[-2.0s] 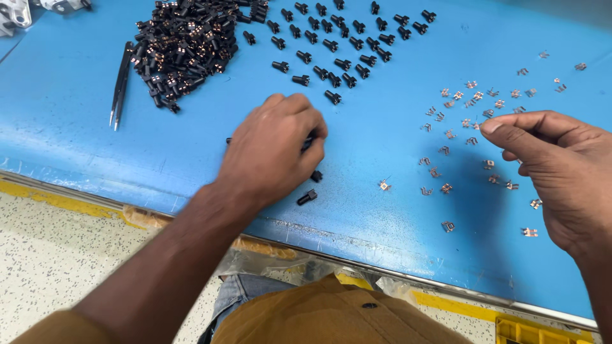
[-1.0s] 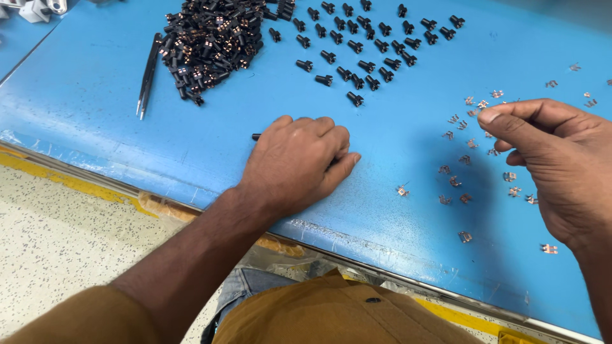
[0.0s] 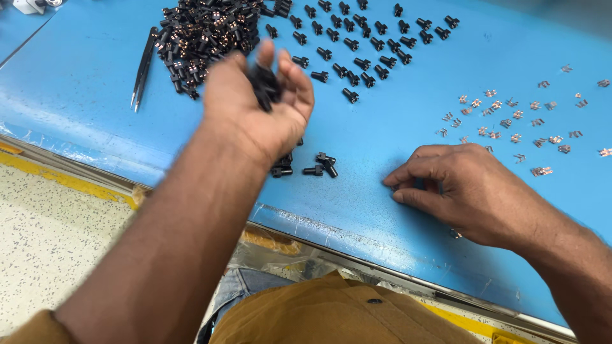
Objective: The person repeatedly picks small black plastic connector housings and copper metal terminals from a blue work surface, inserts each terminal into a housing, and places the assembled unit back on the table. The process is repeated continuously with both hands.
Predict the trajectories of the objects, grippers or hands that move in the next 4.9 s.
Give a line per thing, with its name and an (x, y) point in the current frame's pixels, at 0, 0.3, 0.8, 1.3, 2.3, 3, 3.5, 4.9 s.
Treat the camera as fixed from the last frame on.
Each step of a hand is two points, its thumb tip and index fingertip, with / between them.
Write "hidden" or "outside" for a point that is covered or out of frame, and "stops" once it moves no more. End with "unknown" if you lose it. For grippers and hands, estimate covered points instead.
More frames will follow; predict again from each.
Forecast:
handful of black plastic housings: (265, 86) (296, 111) (319, 133) (327, 138) (353, 166) (315, 161) (311, 178) (346, 184)
black connector housing: hidden hidden hidden hidden (390, 116) (340, 101) (291, 83) (291, 83)
black connector housing: hidden hidden hidden hidden hidden (313, 150) (315, 142) (378, 137)
copper metal terminal: (394, 188) (394, 188) (394, 188) (386, 173) (397, 114) hidden hidden hidden
left hand: (243, 59)/(273, 49) (273, 85)/(304, 87) (315, 81)/(337, 102) (338, 100)/(350, 109) (384, 123)/(389, 126) (327, 128)/(333, 137) (326, 132)/(332, 136) (383, 140)/(382, 132)
right hand: (391, 196)/(385, 183) (391, 196)/(383, 182) (396, 194)/(383, 172) (392, 180)/(388, 165) (414, 118)/(412, 103) (355, 110)/(358, 97) (412, 71)/(417, 58) (407, 133)/(401, 116)

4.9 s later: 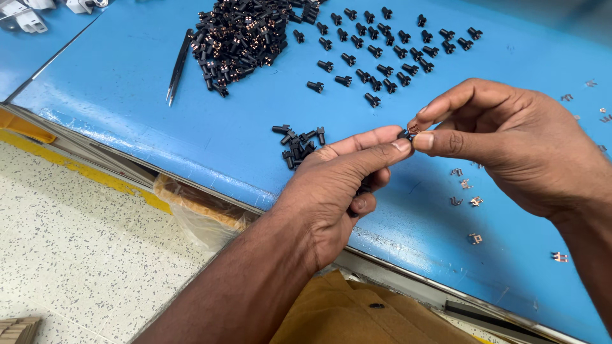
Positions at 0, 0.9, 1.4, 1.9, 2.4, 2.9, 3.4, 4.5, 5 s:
handful of black plastic housings: (364, 185) (363, 193) (363, 197) (363, 199) (350, 193) (337, 186) (324, 179) (371, 177) (372, 176)
black connector housing: (405, 137) (406, 170) (386, 97) stops
black connector housing: hidden hidden (378, 174) (389, 152) (402, 138) (409, 142) (372, 120) (349, 106) (349, 106)
left hand: (404, 144)/(402, 137) (408, 177)/(399, 170) (378, 160)/(384, 174) (393, 159)/(394, 161) (405, 152)/(399, 149) (407, 156)/(405, 152) (345, 138)/(342, 145) (390, 130)/(406, 131) (394, 129)/(406, 137)
right hand: (427, 139)/(421, 122) (428, 179)/(417, 169) (390, 108)/(394, 98) (524, 102)/(537, 96) (502, 76)/(512, 67) (432, 146)/(425, 136) (395, 131)/(395, 123) (481, 105)/(482, 96) (426, 132)/(430, 119)

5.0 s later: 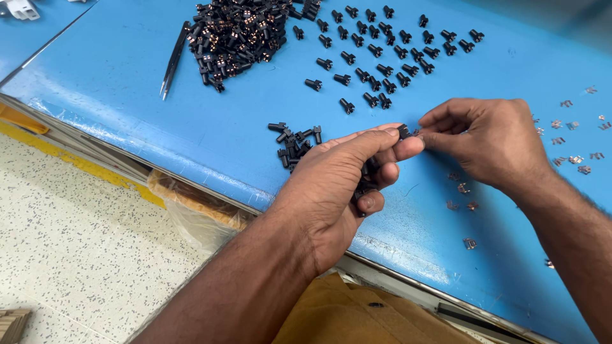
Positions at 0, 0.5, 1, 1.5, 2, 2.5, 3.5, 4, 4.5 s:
handful of black plastic housings: (367, 178) (361, 177) (356, 162) (332, 193) (340, 177) (375, 191) (364, 169) (366, 169) (366, 178)
black connector housing: (404, 131) (393, 130) (407, 157) (357, 107) (295, 59) stops
black connector housing: hidden hidden hidden hidden hidden hidden (392, 120) (394, 122) (394, 133)
copper metal terminal: hidden hidden hidden hidden hidden (497, 119) (415, 114) (403, 124) (401, 138)
left hand: (390, 131)/(402, 138) (382, 134)/(389, 133) (399, 164)/(403, 166) (344, 163)/(353, 160) (347, 149)/(350, 143) (402, 152)/(402, 144) (382, 101)/(378, 118) (382, 103)/(382, 121) (389, 112)/(385, 130)
right hand: (423, 135)/(427, 121) (420, 139)/(422, 137) (420, 164)/(421, 129) (371, 122)/(378, 113) (302, 60)/(308, 46) (506, 132)/(520, 112) (428, 125)/(427, 110) (420, 132)/(418, 122) (419, 138)/(419, 131)

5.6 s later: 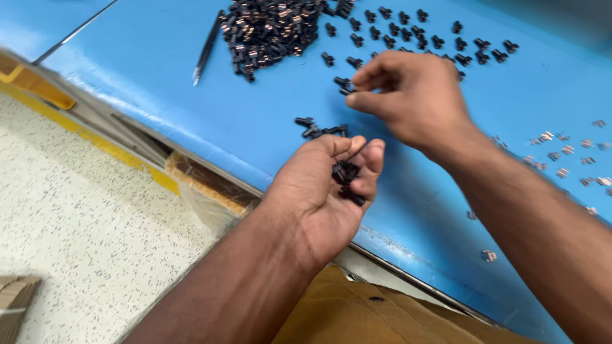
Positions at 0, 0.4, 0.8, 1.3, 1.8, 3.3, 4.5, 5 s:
handful of black plastic housings: (346, 178) (353, 174) (386, 169) (380, 172) (394, 164) (362, 181) (404, 170) hidden
black connector housing: (346, 92) (312, 86) stops
black connector housing: hidden hidden (414, 146) (414, 140) (426, 122) (369, 76) (340, 46) (340, 46)
black connector housing: hidden hidden hidden hidden hidden hidden (419, 154) (435, 155)
copper metal terminal: hidden hidden (491, 143) (471, 114) (430, 117) hidden hidden hidden
left hand: (356, 132)/(360, 135) (356, 138)/(372, 140) (409, 125)/(413, 132) (407, 121)/(404, 138) (415, 101)/(417, 123) (362, 151)/(370, 150) (417, 136)/(423, 150) (428, 145)/(430, 145)
right hand: (351, 100)/(358, 83) (370, 80)/(374, 65) (504, 152)/(512, 136) (482, 125)/(479, 118) (441, 134)/(451, 126) (374, 79)/(383, 72) (480, 165)/(488, 150) (485, 149)/(486, 138)

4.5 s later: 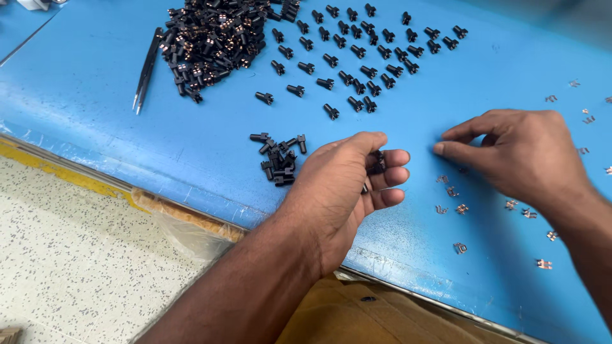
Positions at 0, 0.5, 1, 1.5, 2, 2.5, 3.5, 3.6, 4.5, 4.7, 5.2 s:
handful of black plastic housings: (371, 170) hidden hidden hidden (331, 222) (305, 206) (370, 192) (367, 184) (365, 187) (365, 196) (358, 193)
black connector housing: (377, 159) (391, 158) (408, 157) (407, 158) (378, 175) (257, 73) (263, 78) stops
black connector housing: hidden hidden hidden hidden hidden hidden (397, 155) (399, 143) (408, 149) (412, 166) (413, 111)
black connector housing: hidden hidden hidden hidden hidden hidden (371, 195) (369, 186) (365, 190) (365, 199) (358, 195)
copper metal terminal: hidden (436, 125) (413, 151) hidden hidden hidden hidden hidden hidden hidden hidden
copper metal terminal: hidden hidden hidden hidden hidden hidden (448, 115) (438, 106) hidden hidden hidden
left hand: (378, 136)/(388, 147) (388, 144)/(393, 142) (405, 161)/(400, 158) (402, 161)/(398, 157) (372, 182)/(363, 185) (343, 163)/(331, 159) (400, 157)/(396, 153) (398, 148)/(399, 140) (392, 147)/(400, 143) (398, 162)/(399, 158) (376, 170)/(372, 163)
right hand: (447, 152)/(453, 136) (447, 138)/(447, 126) (429, 158)/(429, 132) (432, 156)/(432, 131) (399, 176)/(387, 160) (266, 76)/(266, 65) (456, 122)/(453, 119) (457, 110)/(451, 103) (421, 155)/(421, 147) (422, 170)/(419, 143) (419, 120)/(427, 111)

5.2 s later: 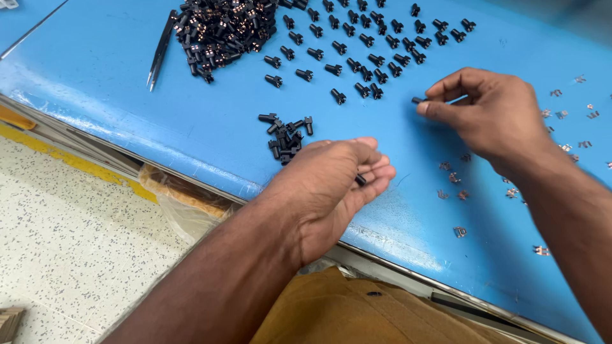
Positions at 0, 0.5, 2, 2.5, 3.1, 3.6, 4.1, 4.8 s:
black connector housing: (419, 100) (406, 69) stops
black connector housing: (361, 180) (373, 164) (425, 140) (452, 98) (454, 64) stops
small bunch of black plastic housings: (286, 137) (286, 137) (286, 137) (286, 137) (329, 141) (349, 143) hidden hidden
left hand: (380, 156)/(376, 151) (388, 134)/(390, 148) (419, 148)/(418, 148) (385, 157)/(359, 126) (365, 179)/(346, 136) (361, 145)/(339, 147) (382, 153)/(347, 157) (394, 145)/(358, 151)
right hand: (424, 112)/(432, 103) (428, 77)/(434, 67) (451, 147)/(446, 135) (473, 107)/(478, 104) (508, 62)/(521, 67) (575, 97)/(580, 112) (566, 89)/(569, 107) (533, 121)/(534, 122)

